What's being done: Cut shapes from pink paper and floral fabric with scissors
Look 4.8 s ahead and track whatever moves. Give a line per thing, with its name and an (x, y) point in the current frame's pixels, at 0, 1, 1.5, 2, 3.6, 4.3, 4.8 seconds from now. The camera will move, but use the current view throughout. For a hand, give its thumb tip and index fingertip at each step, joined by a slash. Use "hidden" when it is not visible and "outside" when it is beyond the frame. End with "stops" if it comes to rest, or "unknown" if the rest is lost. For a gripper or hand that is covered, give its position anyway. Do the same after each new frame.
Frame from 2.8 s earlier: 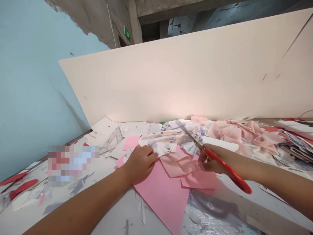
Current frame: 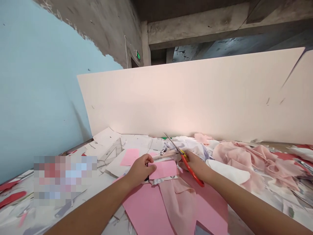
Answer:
red and yellow scissors: (184, 157) (185, 158) (187, 156) (197, 142) (214, 137) (212, 142) (214, 139)
small pink paper rectangle: (163, 170) (166, 172) (169, 167) (175, 158) (206, 164) (212, 167) (188, 163)
white floral fabric: (165, 160) (167, 161) (163, 157) (161, 161) (181, 167) (178, 168) (172, 171)
sheer pale pink fabric scrap: (180, 202) (182, 205) (180, 201) (179, 199) (163, 203) stops
left hand: (155, 166)/(152, 165) (158, 165)/(157, 167) (150, 158)/(149, 160) (152, 180)/(159, 176) (158, 177)/(160, 170) (160, 182)/(168, 173) (159, 168)/(167, 169)
right hand: (181, 163)/(183, 160) (177, 166)/(182, 160) (178, 161)/(184, 158) (184, 149)/(188, 147) (203, 146)/(207, 143) (210, 150)/(213, 148) (200, 149)/(201, 149)

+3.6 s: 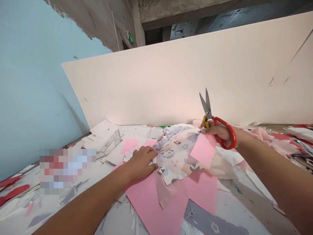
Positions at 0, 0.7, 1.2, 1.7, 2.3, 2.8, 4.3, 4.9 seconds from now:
red and yellow scissors: (213, 122) (210, 127) (213, 123) (201, 138) (190, 153) (197, 141) hidden (225, 159)
small pink paper rectangle: (204, 149) (210, 151) (186, 148) (174, 164) (182, 176) (178, 160) (186, 165) (198, 164)
white floral fabric: (179, 153) (176, 154) (170, 157) (162, 149) (167, 153) (163, 152) (187, 154) (200, 151)
left hand: (157, 164)/(159, 158) (159, 168)/(166, 160) (157, 155)/(165, 156) (162, 161)/(162, 164) (155, 159)/(159, 162) (154, 159)/(158, 162) (177, 167)/(178, 162) (193, 158)/(194, 154)
right hand: (201, 132)/(205, 128) (208, 135)/(211, 132) (198, 134)/(199, 134) unknown

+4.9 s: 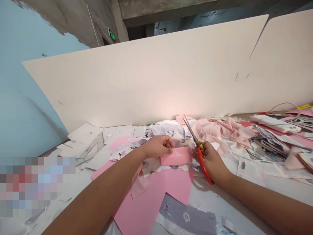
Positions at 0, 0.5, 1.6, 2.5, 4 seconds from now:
small pink paper rectangle: (176, 157) (175, 160) (172, 160) (159, 155) (157, 161)
white floral fabric: (177, 144) (178, 145) (177, 145) (176, 150) (172, 151)
left hand: (171, 152)/(172, 149) (170, 154)/(172, 154) (166, 156)/(167, 154) (146, 151)/(150, 150) (143, 165)/(144, 155)

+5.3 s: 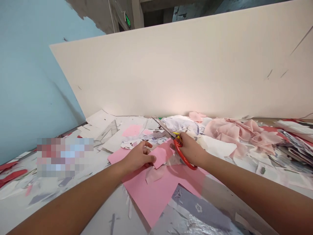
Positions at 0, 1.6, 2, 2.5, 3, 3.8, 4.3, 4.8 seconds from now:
red and yellow scissors: (177, 140) (199, 133) (185, 145) (182, 146) (182, 148) (185, 137) (154, 170) (156, 161)
small pink paper rectangle: (162, 155) (175, 146) (169, 157) (167, 157) (168, 159) (165, 158) hidden hidden
white floral fabric: (156, 138) (161, 155) (158, 145) (158, 144) (158, 145) (160, 145) (175, 144) (180, 144)
sheer pale pink fabric scrap: (155, 175) (155, 178) (154, 178) (154, 178) (154, 178) (154, 177) (153, 184) (152, 181)
left hand: (156, 158)/(152, 148) (152, 162)/(150, 154) (153, 164)/(151, 154) (152, 163)/(151, 153) (152, 157)/(150, 152) (153, 156)/(148, 151) (151, 157)/(149, 154) (152, 151)/(150, 153)
right hand: (173, 145)/(178, 144) (185, 141)/(195, 145) (179, 150)/(186, 151) (176, 152)/(182, 149) (177, 153)/(181, 151) (178, 143)/(184, 139) (166, 172)/(164, 166) (166, 164)/(164, 158)

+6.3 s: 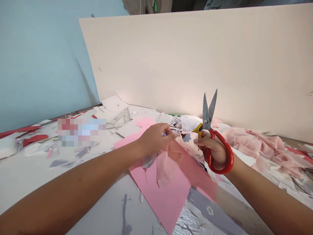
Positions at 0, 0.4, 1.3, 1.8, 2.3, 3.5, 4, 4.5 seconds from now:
red and yellow scissors: (209, 132) (211, 130) (202, 136) (201, 140) (203, 140) (198, 151) (228, 178) outside
small pink paper rectangle: (180, 148) (181, 147) (182, 148) (183, 148) (183, 149) (186, 171) (212, 178) (212, 178)
white floral fabric: (184, 140) (184, 139) (182, 140) (182, 140) (184, 141) (171, 151) (170, 147) (171, 146)
sheer pale pink fabric scrap: (168, 166) (168, 165) (168, 168) (169, 167) (169, 168) (165, 178) hidden hidden
left hand: (176, 134)/(168, 138) (175, 135)/(167, 139) (181, 141)/(178, 140) (182, 141)/(178, 142) (183, 141)/(177, 144) (157, 160)/(162, 157) (163, 175)/(165, 175) (167, 173)/(167, 175)
right hand: (195, 140)/(204, 142) (195, 140)/(204, 142) (188, 147)/(194, 143) (190, 147)/(194, 144) (191, 145)/(196, 143) (195, 157)/(199, 154) (218, 165)/(222, 196) (219, 204)/outside

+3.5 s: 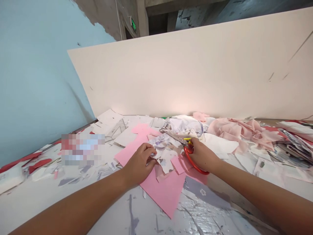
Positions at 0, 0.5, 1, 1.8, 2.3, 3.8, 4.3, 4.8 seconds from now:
red and yellow scissors: (187, 146) (204, 159) (219, 206) (202, 198) (198, 195) (201, 200) (193, 191) (189, 188)
small pink paper rectangle: (180, 164) (190, 161) stops
left hand: (153, 159)/(157, 156) (159, 171)/(161, 171) (162, 168)/(163, 171) (166, 171)/(166, 174) (165, 171)/(166, 173) (161, 170)/(163, 175) stops
right hand: (186, 150)/(189, 148) (194, 151)/(204, 174) (200, 181)/(222, 228) (188, 184)/outside (185, 176)/(209, 233) (189, 177)/(200, 221) (185, 171)/(198, 220) (177, 170)/(198, 208)

